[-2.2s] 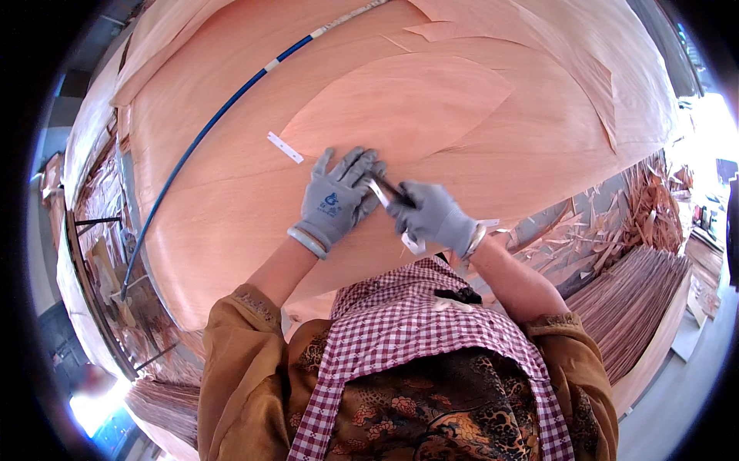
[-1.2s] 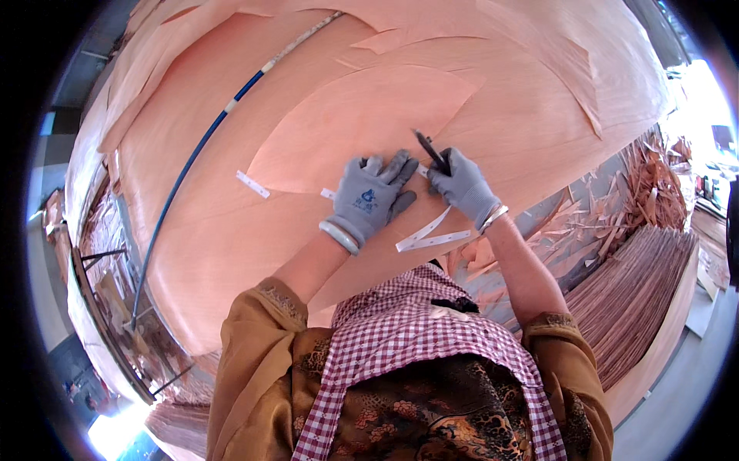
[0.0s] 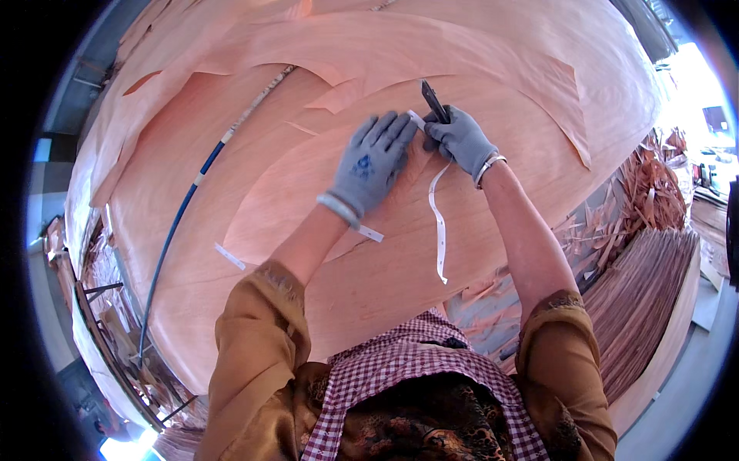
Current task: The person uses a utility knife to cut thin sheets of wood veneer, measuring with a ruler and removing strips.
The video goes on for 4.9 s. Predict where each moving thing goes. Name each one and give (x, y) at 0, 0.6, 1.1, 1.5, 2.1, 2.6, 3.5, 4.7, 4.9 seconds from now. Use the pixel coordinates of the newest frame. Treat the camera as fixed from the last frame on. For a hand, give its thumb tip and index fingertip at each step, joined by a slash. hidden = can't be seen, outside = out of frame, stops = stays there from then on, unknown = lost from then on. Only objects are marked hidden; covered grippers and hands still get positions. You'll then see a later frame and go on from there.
black utility knife: (434, 103) (439, 112) (458, 143) (455, 147) (407, 146) (376, 107) (278, 163) (227, 428) (201, 419)
white paper tape strip: (438, 217) (437, 217) (440, 238) (441, 235) (436, 235) (390, 184) (295, 210) (234, 436) (203, 432)
left hand: (404, 158)/(413, 128) (412, 147)/(419, 124) (428, 166)/(444, 144) (428, 187)/(434, 158) (421, 182)/(422, 161) (364, 149)/(361, 125) (275, 204)/(266, 179) (234, 439)/(233, 432) (198, 438)/(199, 433)
right hand: (428, 125)/(429, 125) (436, 136)/(445, 139) (453, 169)/(457, 172) (449, 170)/(451, 172) (394, 171)/(397, 170) (377, 132)/(390, 138) (283, 188)/(296, 189) (236, 435)/(235, 430) (212, 429)/(212, 425)

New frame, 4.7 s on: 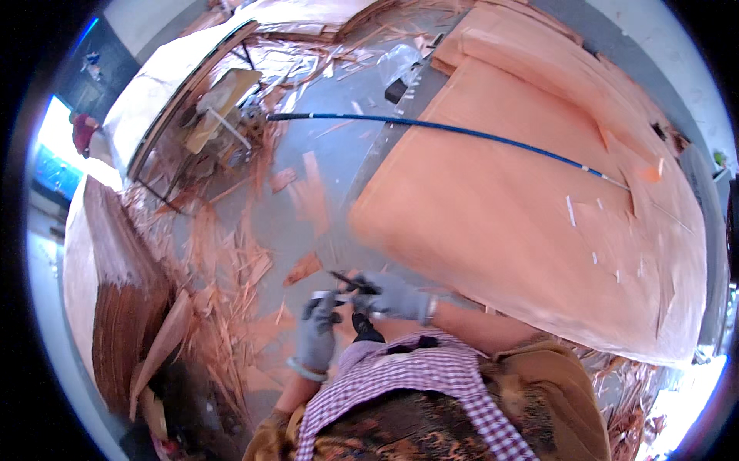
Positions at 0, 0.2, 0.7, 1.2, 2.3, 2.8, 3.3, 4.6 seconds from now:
black utility knife: (352, 282) (312, 236) (384, 115) (445, 91) (462, 132) (477, 47) (432, 63) (394, 35)
long blue rod with black handle: (473, 133) (473, 133) (446, 139) (467, 138) (523, 165) (537, 80) (525, 88) (510, 47)
white paper tape strip: (335, 297) (281, 246) (355, 170) (368, 176) hidden hidden hidden hidden
large patched veneer sheets: (554, 202) (554, 202) (554, 202) (554, 202) (554, 202) (554, 202) (554, 202) (579, 212)
narrow curled veneer offcut: (572, 81) (572, 81) (572, 81) (572, 81) (515, 79) (539, 67) (518, 18) (510, 21)
left hand: (328, 300)/(338, 294) (253, 238)/(265, 237) (344, 173)/(346, 175) (346, 172)/(359, 165) (455, 69)/(467, 66) (459, 76)/(472, 77) outside (502, 52)/(498, 54)
right hand: (355, 301)/(353, 295) (314, 260)/(312, 256) (370, 127)/(372, 123) (427, 97)/(431, 98) (448, 125)/(454, 134) (461, 42)/(469, 55) (423, 62)/(426, 68) (394, 31)/(393, 36)

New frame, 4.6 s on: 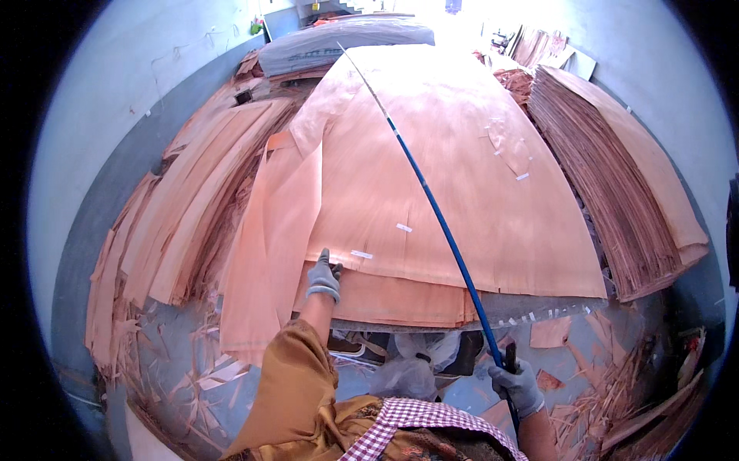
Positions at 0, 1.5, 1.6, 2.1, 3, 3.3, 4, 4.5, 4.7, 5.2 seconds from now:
black utility knife: (510, 357) (507, 391) (514, 390) (608, 356) (702, 295) (715, 269) (713, 240) (702, 233) stops
long blue rod with black handle: (439, 216) (441, 279) (449, 276) (600, 307) (696, 319) (710, 293) (713, 261) (703, 254) stops
large patched veneer sheets: (439, 173) (491, 178) (494, 178) (548, 230) (665, 220) (679, 212) (674, 198) (670, 204) (667, 212) (669, 204)
left hand: (321, 252)/(323, 259) (450, 197)/(449, 194) (451, 201)/(450, 198) (547, 345)/(547, 343) (670, 268)/(669, 268) (691, 243)/(689, 243) (692, 225)/(688, 221) (685, 239)/(683, 240) (680, 247)/(679, 252) (677, 248)/(677, 251)
right hand: (492, 369)/(493, 369) (496, 404)/(491, 389) (502, 402)/(499, 387) (605, 365)/(600, 351) (697, 296)/(695, 294) (711, 270)/(710, 268) (711, 242)/(709, 241) (700, 236)/(699, 233) stops

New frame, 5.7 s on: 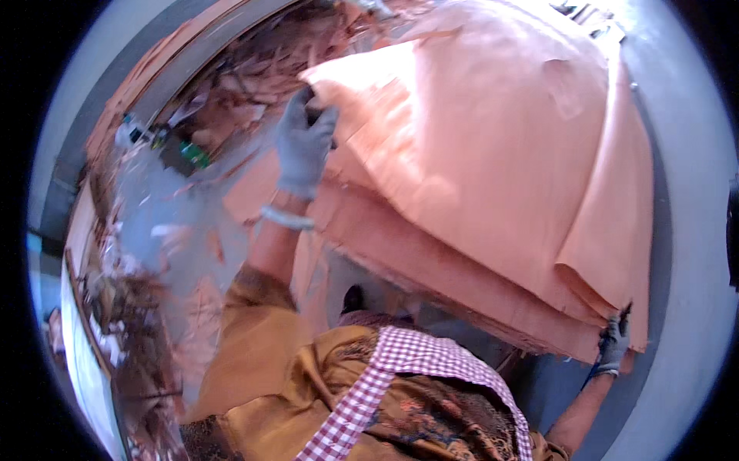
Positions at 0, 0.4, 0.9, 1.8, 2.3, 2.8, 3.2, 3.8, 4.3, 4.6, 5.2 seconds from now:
black utility knife: (624, 317) (625, 325) (615, 310) (616, 361) (637, 423) (624, 454) outside (595, 421) (605, 320) (620, 297) (603, 321)
long blue rod with black handle: (591, 375) (588, 370) (584, 365) (618, 347) (653, 381) (647, 396) (637, 351) (642, 296) (617, 235) (624, 240) (623, 238)
large patched veneer sheets: (497, 156) (497, 148) (503, 175) (514, 150) (526, 157) (524, 150) (530, 145) (530, 145) (530, 145) (530, 145) (503, 148)
left hand: (326, 119)/(320, 114) (299, 149)/(298, 152) (291, 152)/(288, 155) (409, 227)/(432, 206) (416, 228)/(437, 208) (414, 230)/(432, 208) (419, 235)/(439, 211) (418, 233)/(436, 209) (322, 252)/(329, 235) (291, 209)/(304, 201) (297, 136)/(294, 138)
right hand: (612, 317)/(620, 310) (615, 317)/(622, 306) (605, 311)/(609, 305) (606, 360)/(604, 364) (631, 419)/(631, 420) (618, 453)/(612, 459) outside (586, 420)/(579, 426) (600, 312)/(594, 309) (608, 294)/(602, 296) (591, 322)/(601, 312)

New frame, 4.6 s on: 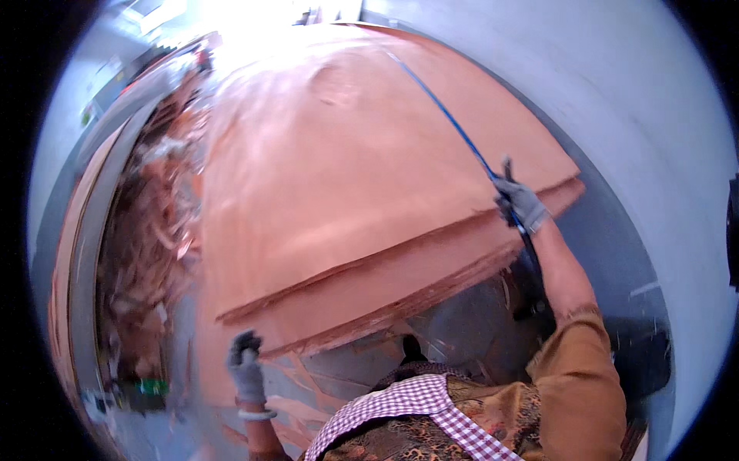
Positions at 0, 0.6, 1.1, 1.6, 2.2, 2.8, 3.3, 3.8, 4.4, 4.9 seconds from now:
black utility knife: (508, 172) (522, 195) (526, 184) (523, 184) (516, 204) (500, 186) (517, 191) (546, 191) (544, 189) (518, 226)
long blue rod with black handle: (468, 141) (473, 136) (468, 126) (472, 134) (457, 123) (477, 140) (489, 144) (503, 156) (503, 156) (476, 159)
large patched veneer sheets: (358, 150) (338, 170) (328, 175) (349, 156) (342, 159) (389, 158) (383, 170) (394, 160) (401, 159) (138, 173)
left hand: (248, 349)/(250, 336) (204, 297)/(204, 300) (215, 299)/(211, 303) (150, 232)/(158, 234) (211, 323)/(214, 329) (201, 305)/(202, 303) (206, 296)/(190, 293) (457, 242)/(460, 209) (450, 236)/(455, 210) (442, 273)/(442, 260)
right hand: (498, 180)/(496, 186) (514, 205)/(515, 192) (521, 194)/(518, 189) (520, 194)/(516, 196) (510, 210)/(514, 208) (496, 197)/(501, 198) (517, 193)/(515, 195) (536, 194)/(538, 204) (533, 193)/(535, 200) (512, 235)/(510, 238)

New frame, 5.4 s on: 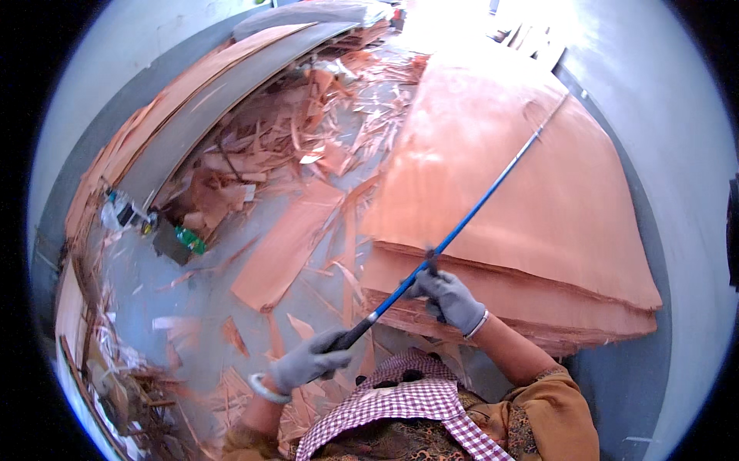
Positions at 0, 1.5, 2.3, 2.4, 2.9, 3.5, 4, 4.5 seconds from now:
black utility knife: (431, 263) (108, 216) (129, 171) (129, 172) (117, 165) (104, 145) (104, 146) (105, 151)
long blue rod with black handle: (468, 219) (116, 194) (104, 174) (108, 170) (118, 158) (125, 135) (126, 143) (126, 143)
long thin veneer sheet: hidden (90, 151) (114, 139) (112, 141) (105, 142) (97, 131) stops
left hand: (353, 358)/(356, 345) (106, 288)/(106, 295) (83, 243)/(84, 248) (84, 238)/(84, 243) (91, 205)/(91, 209) (93, 186)/(96, 181) (102, 155)/(104, 154) (101, 153)/(102, 155)
right hand: (425, 276)/(416, 283) (106, 222)/(106, 223) (127, 178)/(128, 179) (127, 179)/(128, 180) (115, 170)/(116, 172) (101, 149)/(104, 151) (100, 153)/(106, 149) (101, 155)/(107, 154)

